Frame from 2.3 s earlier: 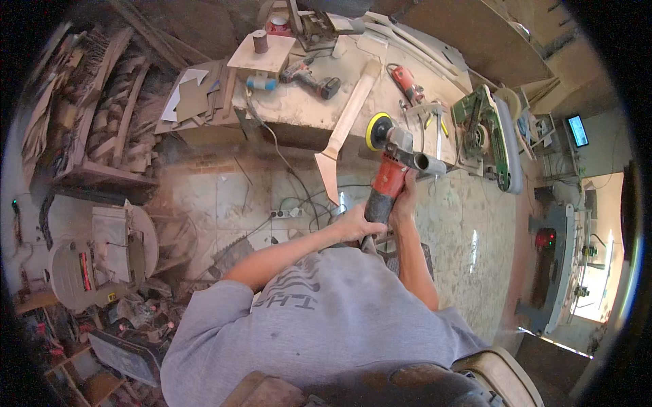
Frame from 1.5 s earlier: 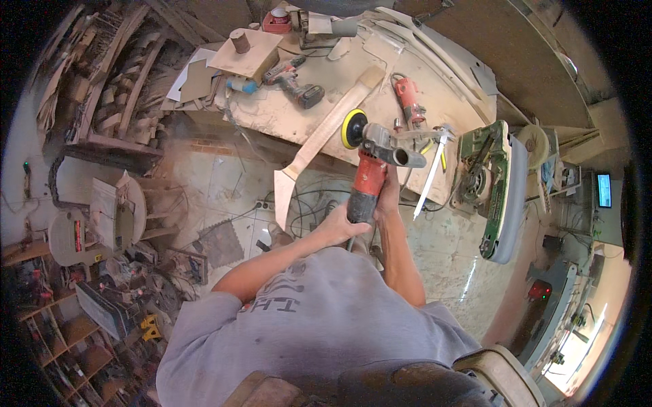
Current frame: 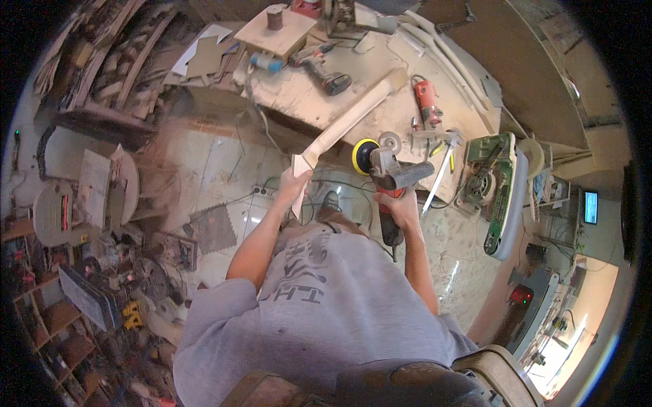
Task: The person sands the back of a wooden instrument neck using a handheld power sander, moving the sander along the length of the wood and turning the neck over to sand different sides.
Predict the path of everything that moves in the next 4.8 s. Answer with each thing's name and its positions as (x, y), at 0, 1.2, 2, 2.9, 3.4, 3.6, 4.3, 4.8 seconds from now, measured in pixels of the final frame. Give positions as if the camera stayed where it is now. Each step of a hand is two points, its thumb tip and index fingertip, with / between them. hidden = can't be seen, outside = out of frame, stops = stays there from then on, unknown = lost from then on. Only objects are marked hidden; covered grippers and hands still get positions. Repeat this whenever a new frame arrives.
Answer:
red power sander with yellow disc: (387, 180) (337, 174) (368, 138) (374, 128) (368, 137) (382, 118) (354, 155) (351, 159)
wooden guitar neck: (336, 130) (319, 157) (329, 153) (330, 151) (327, 155) (330, 151) (319, 165) (320, 164)
left hand: (310, 172)/(308, 174) (291, 206)/(282, 194) (293, 208)/(284, 197) (292, 211)/(284, 201) (292, 211)/(284, 201) (295, 209)/(287, 200) stops
right hand: (376, 195)/(386, 185) (337, 188)/(346, 167) (366, 153)/(376, 139) (372, 145)/(380, 130) (368, 155)/(377, 143) (383, 134)/(390, 128) (352, 175)/(359, 153) (350, 178)/(358, 156)

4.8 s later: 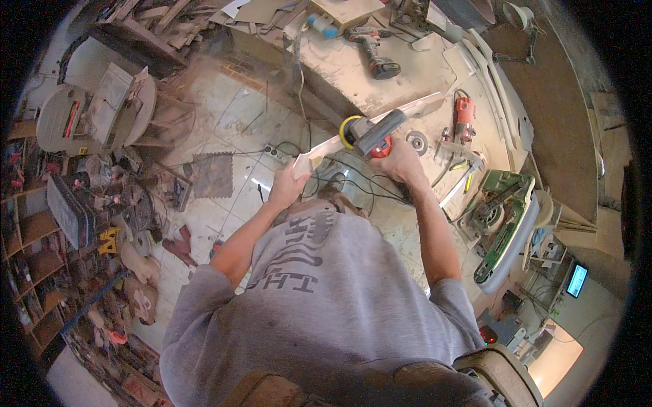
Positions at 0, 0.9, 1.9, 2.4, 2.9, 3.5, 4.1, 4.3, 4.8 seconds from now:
red power sander with yellow disc: (378, 143) (378, 142) (368, 148) (419, 119) (377, 141) (379, 145) (373, 149) (390, 137) (373, 139)
wooden guitar neck: (344, 139) (344, 138) (348, 135) (357, 131) (346, 139) stops
right hand: (371, 162)/(385, 144) (370, 159)/(383, 144) (366, 163)/(380, 150) (414, 135)/(423, 129) (376, 160)/(390, 149) (375, 163)/(386, 150) (366, 163)/(379, 149) (382, 155)/(397, 143) (370, 159)/(384, 148)

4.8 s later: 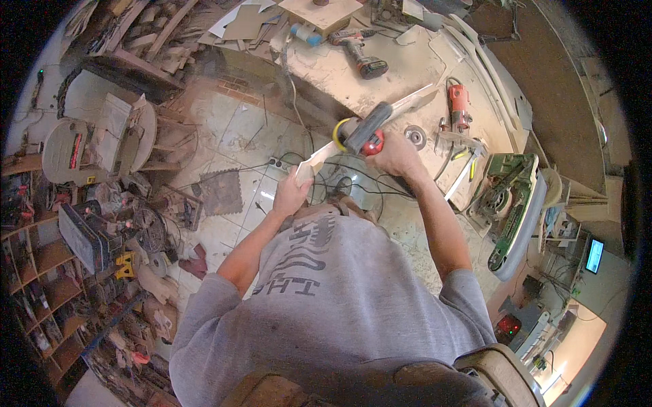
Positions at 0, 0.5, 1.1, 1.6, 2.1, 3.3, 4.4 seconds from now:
red power sander with yellow disc: (370, 138) (363, 148) (363, 149) (416, 109) (383, 128) (393, 131) (413, 107)
right hand: (369, 159)/(382, 146) (362, 164)/(377, 151) (361, 166)/(376, 150) (412, 127)/(422, 119) (381, 148)/(392, 135) (392, 150)/(401, 139) (410, 128)/(419, 122)

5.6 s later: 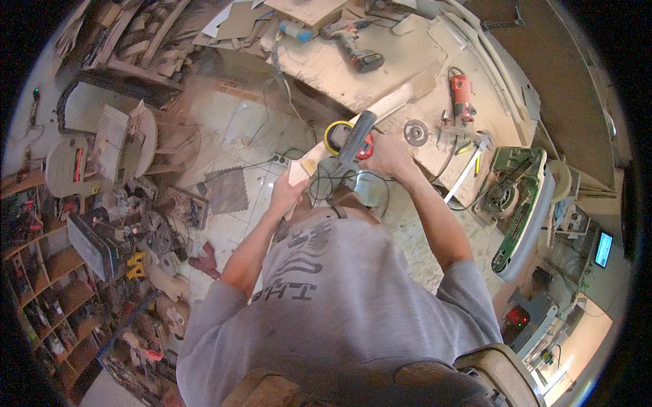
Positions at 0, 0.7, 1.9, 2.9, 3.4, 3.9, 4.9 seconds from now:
red power sander with yellow disc: (360, 144) (371, 136) (388, 151) (393, 158) (397, 148) (400, 146) (396, 151)
wooden guitar neck: (336, 137) (333, 140) (345, 137) (343, 147) (344, 146) (343, 149) (339, 144)
left hand: (308, 181)/(304, 173) (307, 180)/(303, 173) (298, 187)/(296, 189) (295, 204)/(292, 211) (293, 205)/(292, 213) (294, 208)/(292, 210) (289, 205)/(287, 215)
right hand: (362, 160)/(373, 144) (364, 156)/(377, 137) (377, 161)/(388, 151) (386, 159)/(393, 156) (388, 158)/(397, 153) (389, 152)/(399, 154) (383, 152)/(388, 152)

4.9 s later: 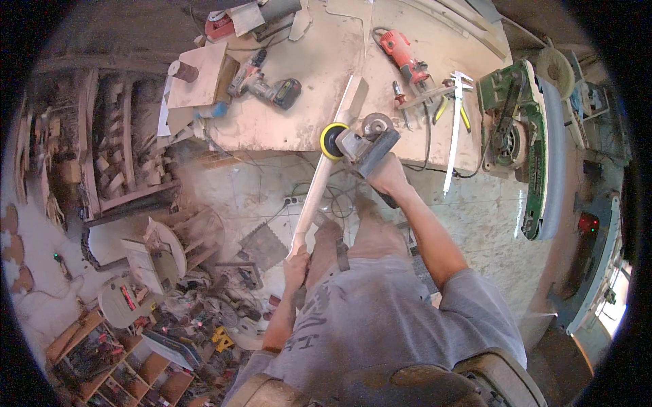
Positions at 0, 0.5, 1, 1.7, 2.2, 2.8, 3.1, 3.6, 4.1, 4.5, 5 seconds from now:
red power sander with yellow disc: (371, 158) (371, 154) (370, 153) (369, 156) (369, 156) (365, 160) (356, 177) (372, 141) (360, 147) (346, 145) (334, 154)
left hand: (304, 256)/(308, 264) (306, 254)/(306, 259) (312, 256)/(307, 252) (309, 256)/(304, 251) (311, 256)/(306, 251) (307, 253)/(307, 260) (305, 254)/(307, 261) (309, 253)/(306, 253) (306, 248)/(309, 255) (306, 250)/(304, 252) (305, 248)/(304, 248)
right hand: (357, 168)/(364, 161) (360, 166)/(367, 160) (367, 171)/(377, 161) (368, 170)/(381, 159) (370, 175)/(378, 161) (359, 172)/(369, 162) (349, 183)/(359, 171) (370, 156)/(382, 142) (365, 164)/(376, 141) (352, 161)/(360, 138) (341, 170)/(349, 148)

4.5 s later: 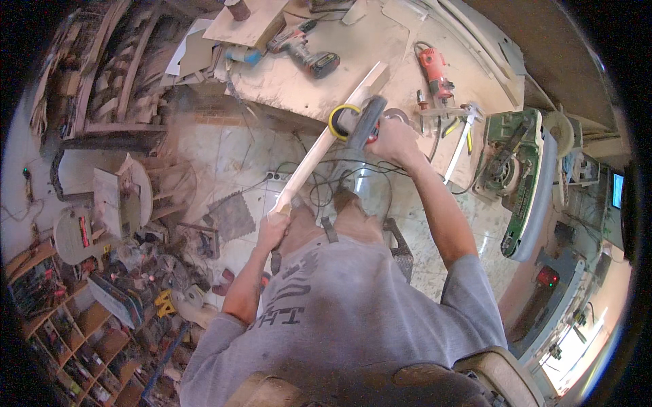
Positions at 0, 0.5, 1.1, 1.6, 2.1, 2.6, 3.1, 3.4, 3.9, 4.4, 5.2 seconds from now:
red power sander with yellow disc: (367, 128) (353, 132) (352, 136) (339, 141) (344, 128) (348, 124) (345, 132) (367, 101) (368, 102) (347, 132) (327, 163)
left hand: (289, 220)/(286, 223) (290, 217)/(288, 218) (291, 217)/(289, 217) (293, 219)/(291, 218) (296, 218)/(294, 217) (293, 217)/(290, 220) (296, 216)/(290, 213) (291, 215)/(289, 213) (292, 217)/(289, 215) (293, 214)/(286, 213) (296, 210)/(291, 207)
right hand: (368, 143)/(381, 127) (356, 148)/(368, 132) (355, 154)/(364, 132) (346, 156)/(354, 136) (353, 146)/(364, 130) (356, 139)/(366, 124) (351, 152)/(363, 132) (367, 128)/(377, 112) (368, 126)/(379, 112) (346, 154)/(359, 138) (327, 183)/(343, 159)

